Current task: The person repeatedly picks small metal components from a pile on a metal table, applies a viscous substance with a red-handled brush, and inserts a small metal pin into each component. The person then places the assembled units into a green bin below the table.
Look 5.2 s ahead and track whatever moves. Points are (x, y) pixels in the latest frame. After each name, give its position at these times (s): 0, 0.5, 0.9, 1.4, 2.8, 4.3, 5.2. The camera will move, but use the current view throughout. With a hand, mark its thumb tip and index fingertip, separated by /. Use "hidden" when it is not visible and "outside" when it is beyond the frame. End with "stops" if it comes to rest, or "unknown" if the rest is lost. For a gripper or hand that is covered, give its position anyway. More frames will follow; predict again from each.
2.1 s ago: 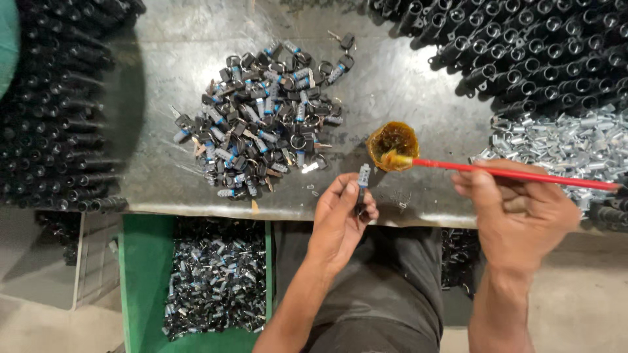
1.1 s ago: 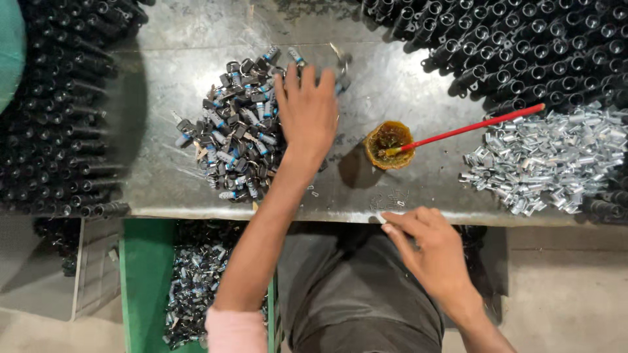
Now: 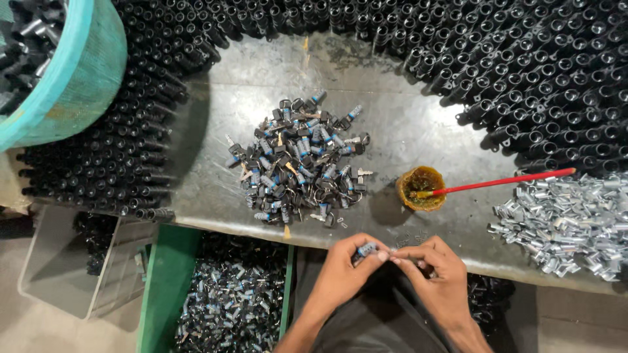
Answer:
red-handled brush: (495, 182) (495, 182) (495, 182) (495, 182) (495, 182) (517, 244) (492, 194)
lock cylinder with keys: (365, 251) (372, 247) (365, 249) (364, 230) (386, 261) (389, 231) hidden
left hand: (385, 254)/(385, 252) (381, 249)/(380, 252) (381, 254)/(378, 258) (370, 232)/(364, 229) (379, 262)/(387, 256) (376, 229)/(386, 229) (348, 150)/(349, 143)
right hand: (398, 261)/(398, 251) (390, 263)/(390, 254) (386, 264)/(388, 257) (395, 253)/(396, 243) (394, 270)/(399, 261) (494, 224)/(494, 219) (365, 260)/(362, 237)

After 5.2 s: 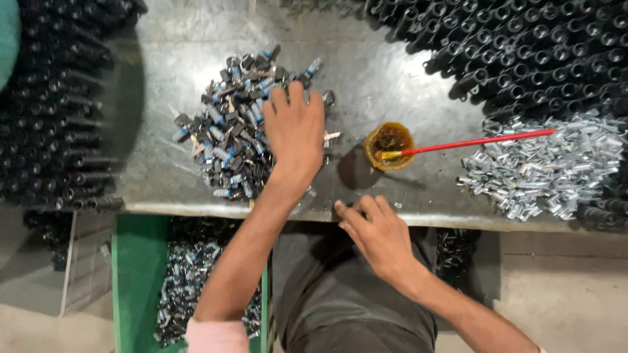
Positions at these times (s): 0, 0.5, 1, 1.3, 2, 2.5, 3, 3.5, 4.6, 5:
red-handled brush: (467, 143) (467, 143) (467, 143) (467, 143) (473, 149) (496, 182) (471, 137) stops
lock cylinder with keys: hidden (317, 201) (344, 227) (350, 231) (346, 206) (364, 187) (288, 274) hidden hidden hidden
lock cylinder with keys: hidden hidden hidden hidden hidden hidden hidden (300, 183) (315, 199) (355, 225)
left hand: (312, 109)/(311, 102) (304, 207)/(325, 194) (341, 227)/(359, 216) (348, 237)/(354, 222) (338, 214)/(340, 203) (352, 187)/(361, 184) (280, 277)/(283, 264) (310, 186)/(293, 182) (315, 203)/(318, 184) (349, 232)/(356, 220)
right hand: (342, 227)/(337, 204) (375, 241)/(378, 234) (373, 239)/(379, 233) (361, 237)/(366, 231) (444, 154)/(448, 139) (476, 178)/(472, 174) (385, 230)/(381, 211) (357, 229)/(353, 211) (367, 239)/(373, 235) (364, 233)/(368, 226)

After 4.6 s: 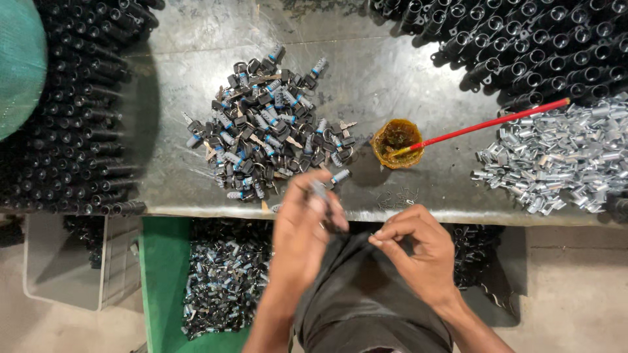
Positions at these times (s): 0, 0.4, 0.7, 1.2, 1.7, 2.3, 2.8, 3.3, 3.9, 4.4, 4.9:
red-handled brush: (481, 126) (481, 126) (481, 126) (481, 123) (501, 180) (484, 145) (484, 145) (484, 145) (484, 145) (484, 145) (475, 158)
lock cylinder with keys: (320, 196) (361, 223) (363, 227) (355, 200) (369, 192) hidden hidden hidden hidden hidden hidden
lock cylinder with keys: hidden (285, 206) (285, 206) (285, 206) (285, 206) (285, 206) (284, 217) (302, 227) (362, 231) (369, 240) (368, 183)
left hand: (319, 200)/(323, 181) (355, 229)/(362, 218) (355, 231)/(365, 221) (347, 208)/(350, 198) (356, 191)/(367, 187) (277, 220)/(269, 204) (276, 203)/(290, 205) (313, 226)/(318, 211) (359, 241)/(363, 228) (364, 243)/(375, 232) (357, 183)/(365, 178)
right hand: (374, 237)/(379, 233) (370, 230)/(374, 224) (376, 232)/(380, 227) (449, 145)/(458, 123) (479, 162)/(484, 157) (381, 214)/(379, 198) (363, 229)/(365, 203) (368, 225)/(366, 210) (373, 240)/(377, 233) (380, 246)/(394, 227) (468, 159)/(474, 148)

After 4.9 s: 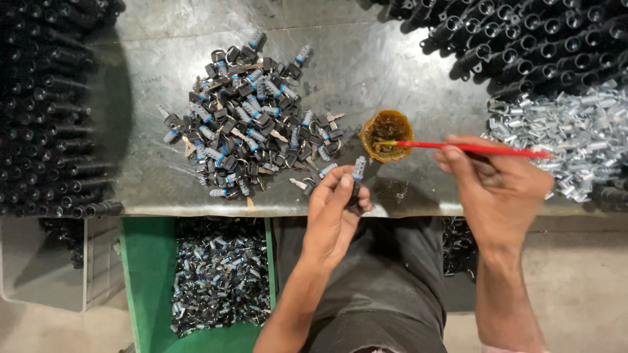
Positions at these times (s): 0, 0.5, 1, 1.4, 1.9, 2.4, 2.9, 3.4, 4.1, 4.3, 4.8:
red-handled brush: (465, 148) (474, 165) (467, 157) (467, 157) (467, 157) (467, 157) (467, 157) (467, 157) (466, 151) (491, 175) (462, 156)
lock cylinder with keys: (357, 176) (348, 194) hidden hidden hidden hidden hidden hidden hidden hidden hidden
lock cylinder with keys: (323, 174) (323, 174) (323, 174) (308, 212) (348, 227) (352, 226) (357, 230) (361, 233) (359, 196) (354, 177) hidden
left hand: (346, 177)/(354, 171) (336, 197)/(347, 184) (309, 215)/(301, 201) (305, 210)/(314, 203) (342, 234)/(347, 221) (342, 228)/(354, 220) (348, 231)/(359, 222) (353, 236)/(363, 226) (351, 200)/(356, 193) (340, 183)/(350, 177) (279, 268)/(275, 255)
right hand: (458, 149)/(464, 137) (461, 161)/(460, 155) (356, 216)/(355, 195) (358, 223)/(356, 213) (357, 234)/(361, 226) (364, 231)/(370, 226) (369, 233)/(375, 228) (372, 238)/(382, 228) (445, 144)/(451, 138) (490, 171)/(489, 167) (450, 160)/(450, 153)

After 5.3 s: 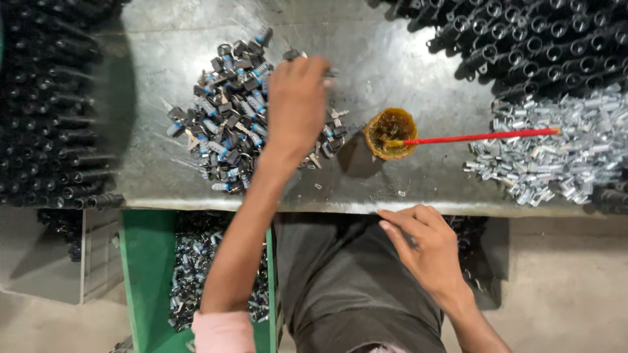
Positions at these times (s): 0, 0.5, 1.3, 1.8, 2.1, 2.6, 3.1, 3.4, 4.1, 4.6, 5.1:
red-handled brush: (472, 136) (472, 136) (472, 136) (472, 136) (472, 136) (486, 177) (480, 140) stops
lock cylinder with keys: (327, 74) (305, 218) (344, 227) (352, 234) (348, 222) (358, 177) hidden hidden hidden hidden hidden
left hand: (329, 81)/(326, 71) (299, 208)/(312, 223) (341, 231)/(348, 219) (346, 236)/(356, 226) (342, 231)/(344, 217) (347, 180)/(356, 174) (256, 270)/(248, 263) (323, 157)/(331, 141) (329, 152)/(319, 143) (327, 227)/(332, 216) (337, 233)/(344, 224)
right hand: (384, 225)/(382, 210) (368, 223)/(351, 202) (365, 237)/(370, 231) (363, 239)/(367, 233) (432, 186)/(461, 151) (485, 172)/(481, 169) (379, 222)/(373, 198) (368, 220)/(362, 193) (371, 232)/(378, 228) (359, 235)/(363, 230) (354, 235)/(358, 228)

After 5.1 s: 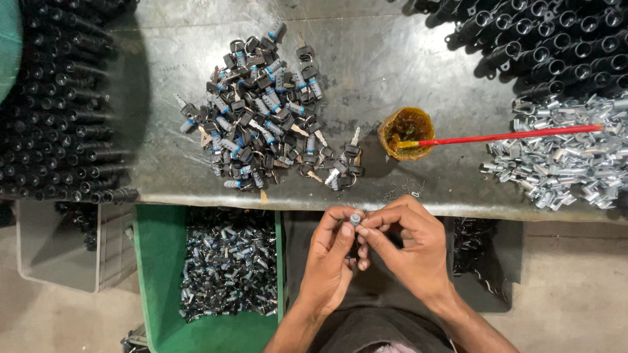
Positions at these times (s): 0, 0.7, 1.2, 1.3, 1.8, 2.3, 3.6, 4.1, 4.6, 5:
red-handled brush: (498, 136) (508, 156) (525, 186) (527, 175) (505, 135) stops
lock cylinder with keys: (355, 223) (383, 192) (374, 187) (353, 216) hidden hidden hidden hidden hidden hidden
lock cylinder with keys: (336, 174) (336, 174) (336, 174) (336, 174) (348, 212) (360, 250) hidden hidden hidden hidden
lock cylinder with keys: hidden hidden hidden hidden hidden hidden (297, 194) (323, 178) (347, 213) (363, 222)
left hand: (349, 228)/(356, 220) (372, 196)/(378, 189) (360, 187)/(374, 178) (355, 218)/(363, 204) (354, 157)/(339, 152) (337, 225)/(338, 217) (302, 198)/(308, 196) (333, 182)/(329, 170) (344, 215)/(362, 213) (370, 228)/(363, 213)
right hand: (366, 231)/(370, 224) (485, 153)/(489, 147) (503, 171)/(505, 167) (491, 160)/(494, 154) (394, 238)/(383, 227) (365, 238)/(343, 234) unknown

